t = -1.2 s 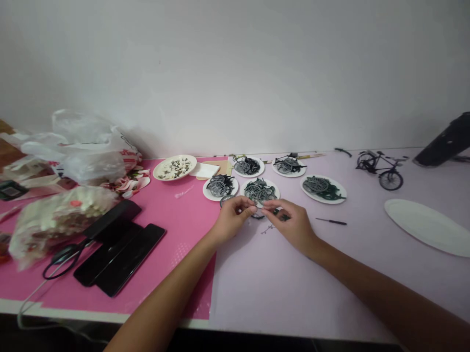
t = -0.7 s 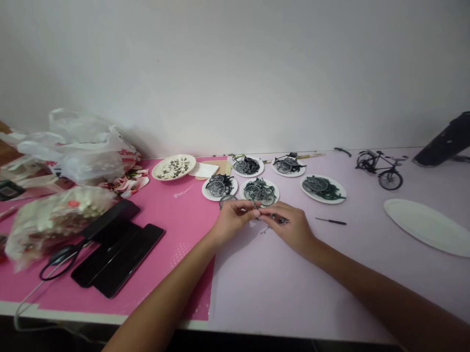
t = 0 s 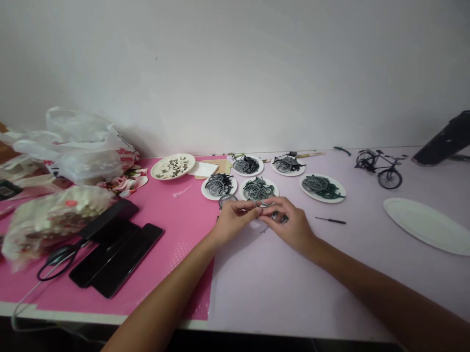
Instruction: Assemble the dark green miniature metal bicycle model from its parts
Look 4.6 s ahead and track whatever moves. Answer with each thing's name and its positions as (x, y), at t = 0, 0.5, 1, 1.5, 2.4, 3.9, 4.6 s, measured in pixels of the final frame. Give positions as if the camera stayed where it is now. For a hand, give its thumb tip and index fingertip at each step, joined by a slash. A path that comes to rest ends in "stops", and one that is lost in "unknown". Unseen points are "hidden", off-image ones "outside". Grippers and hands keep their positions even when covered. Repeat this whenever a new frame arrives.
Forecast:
small dark green bicycle part: (260, 204) (258, 205) (257, 207) (259, 208) (255, 208) (243, 201) (242, 197)
left hand: (265, 210)/(265, 212) (262, 206)/(261, 204) (261, 208)/(262, 206) (267, 216)/(265, 218) (261, 211)/(256, 215) (250, 200)/(245, 204) (246, 194)/(244, 198)
right hand: (261, 217)/(264, 205) (265, 214)/(258, 213) (263, 217)/(256, 215) (258, 222)/(254, 200) (261, 221)/(257, 200) (266, 223)/(265, 226) (263, 228)/(266, 232)

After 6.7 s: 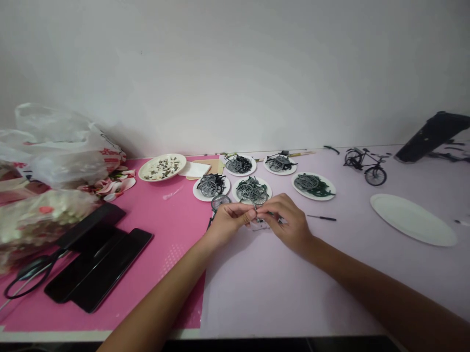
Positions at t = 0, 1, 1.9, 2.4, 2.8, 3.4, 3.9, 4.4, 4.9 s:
small dark green bicycle part: (255, 209) (258, 210) (256, 208) (256, 208) (257, 209) (252, 206) stops
small black screwdriver: (323, 218) (323, 218) (323, 218) (323, 218) (323, 218) (323, 218) (313, 214) (279, 191) (265, 208)
left hand: (260, 213)/(259, 215) (264, 216)/(263, 214) (260, 209)/(260, 210) (260, 212)/(259, 208) (262, 213)/(261, 211) (256, 206)/(254, 208) (255, 206)/(252, 206) stops
right hand: (260, 214)/(258, 215) (259, 213)/(263, 214) (259, 210)/(261, 210) (259, 212)/(260, 212) (261, 212)/(262, 213) (289, 203)/(294, 204) (312, 216)/(308, 211) (281, 192)/(273, 193) (265, 209)/(256, 205)

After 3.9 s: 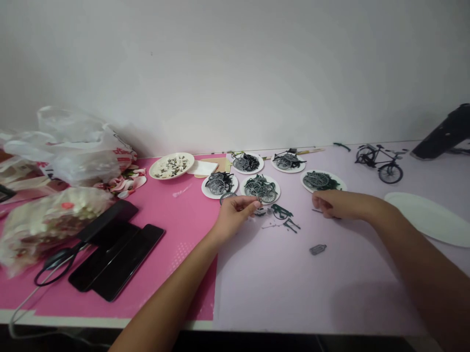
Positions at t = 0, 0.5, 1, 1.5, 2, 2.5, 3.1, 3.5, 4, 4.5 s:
small black screwdriver: (323, 211) (289, 187) (276, 204) (282, 207) (278, 205) (277, 207) stops
left hand: (265, 202)/(261, 202) (263, 201)/(260, 202) (264, 202)/(259, 203) (266, 205)/(262, 205) (267, 207)/(259, 205) (265, 206)/(256, 204) (264, 206)/(257, 206) (263, 206)/(255, 205) (264, 208)/(254, 209) (261, 208)/(251, 207)
right hand: (322, 213)/(317, 208) (290, 188)/(282, 189) (275, 205)/(266, 201) (274, 208)/(266, 205) (273, 210)/(266, 203) (274, 210)/(272, 208) (274, 207)/(279, 214) (274, 210)/(273, 207) (273, 208)/(286, 221) (272, 212)/(275, 211)

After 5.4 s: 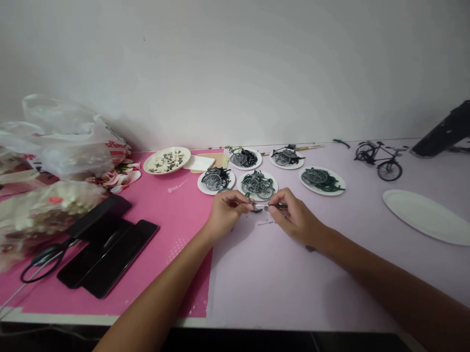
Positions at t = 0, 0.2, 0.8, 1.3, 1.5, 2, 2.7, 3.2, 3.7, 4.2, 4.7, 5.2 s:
right hand: (269, 209)/(272, 206) (268, 210)/(270, 208) (268, 204)/(280, 220) (267, 209)/(269, 210) (266, 208)/(270, 211) (268, 204)/(280, 218) (266, 207)/(274, 215) (269, 201)/(276, 221) (266, 207)/(273, 215) (271, 200)/(281, 227) (266, 207)/(271, 211) (266, 206)/(275, 218)

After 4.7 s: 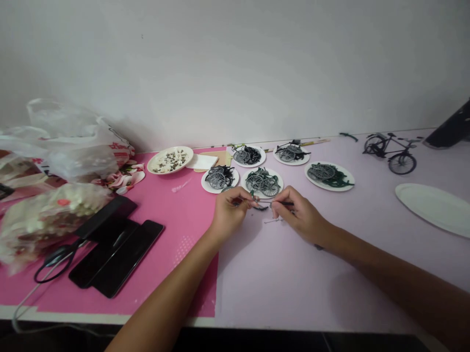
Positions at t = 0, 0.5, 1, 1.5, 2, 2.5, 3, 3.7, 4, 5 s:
left hand: (257, 200)/(251, 205) (260, 202)/(253, 209) (260, 202)/(253, 204) (258, 204)/(253, 211) (255, 202)/(256, 212) (261, 201)/(260, 206) (257, 202)/(256, 205) (250, 203)/(258, 210) (259, 201)/(258, 202) (257, 199)/(258, 196)
right hand: (271, 205)/(277, 208) (272, 204)/(281, 215) (271, 208)/(267, 209) (270, 212)/(272, 224) (271, 200)/(272, 221) (276, 201)/(290, 214) (272, 207)/(277, 214) (271, 196)/(283, 218) (274, 196)/(288, 216) (274, 203)/(266, 199)

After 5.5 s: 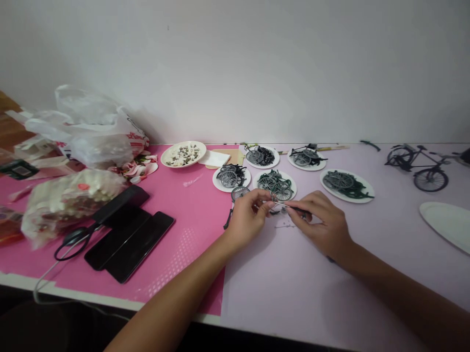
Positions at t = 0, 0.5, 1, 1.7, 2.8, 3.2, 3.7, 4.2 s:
small dark green bicycle part: (272, 198) (269, 203) (270, 204) (270, 205) (274, 203) (271, 206) (274, 208) (274, 203)
small black screwdriver: (293, 207) (288, 209) (285, 213) (288, 214) (291, 210) (290, 216) (294, 219) (294, 211)
left hand: (272, 204)/(273, 201) (268, 206)/(266, 208) (264, 207)/(268, 210) (263, 209)/(267, 211) (271, 206)/(270, 210) (267, 208)/(268, 216) (263, 205)/(272, 218) (270, 201)/(275, 205)
right hand: (290, 210)/(282, 205) (287, 215)/(276, 207) (289, 215)/(280, 218) (287, 216)/(286, 229) (291, 215)/(278, 212) (287, 218)/(286, 230) (285, 210)/(288, 227) (287, 213)/(278, 214)

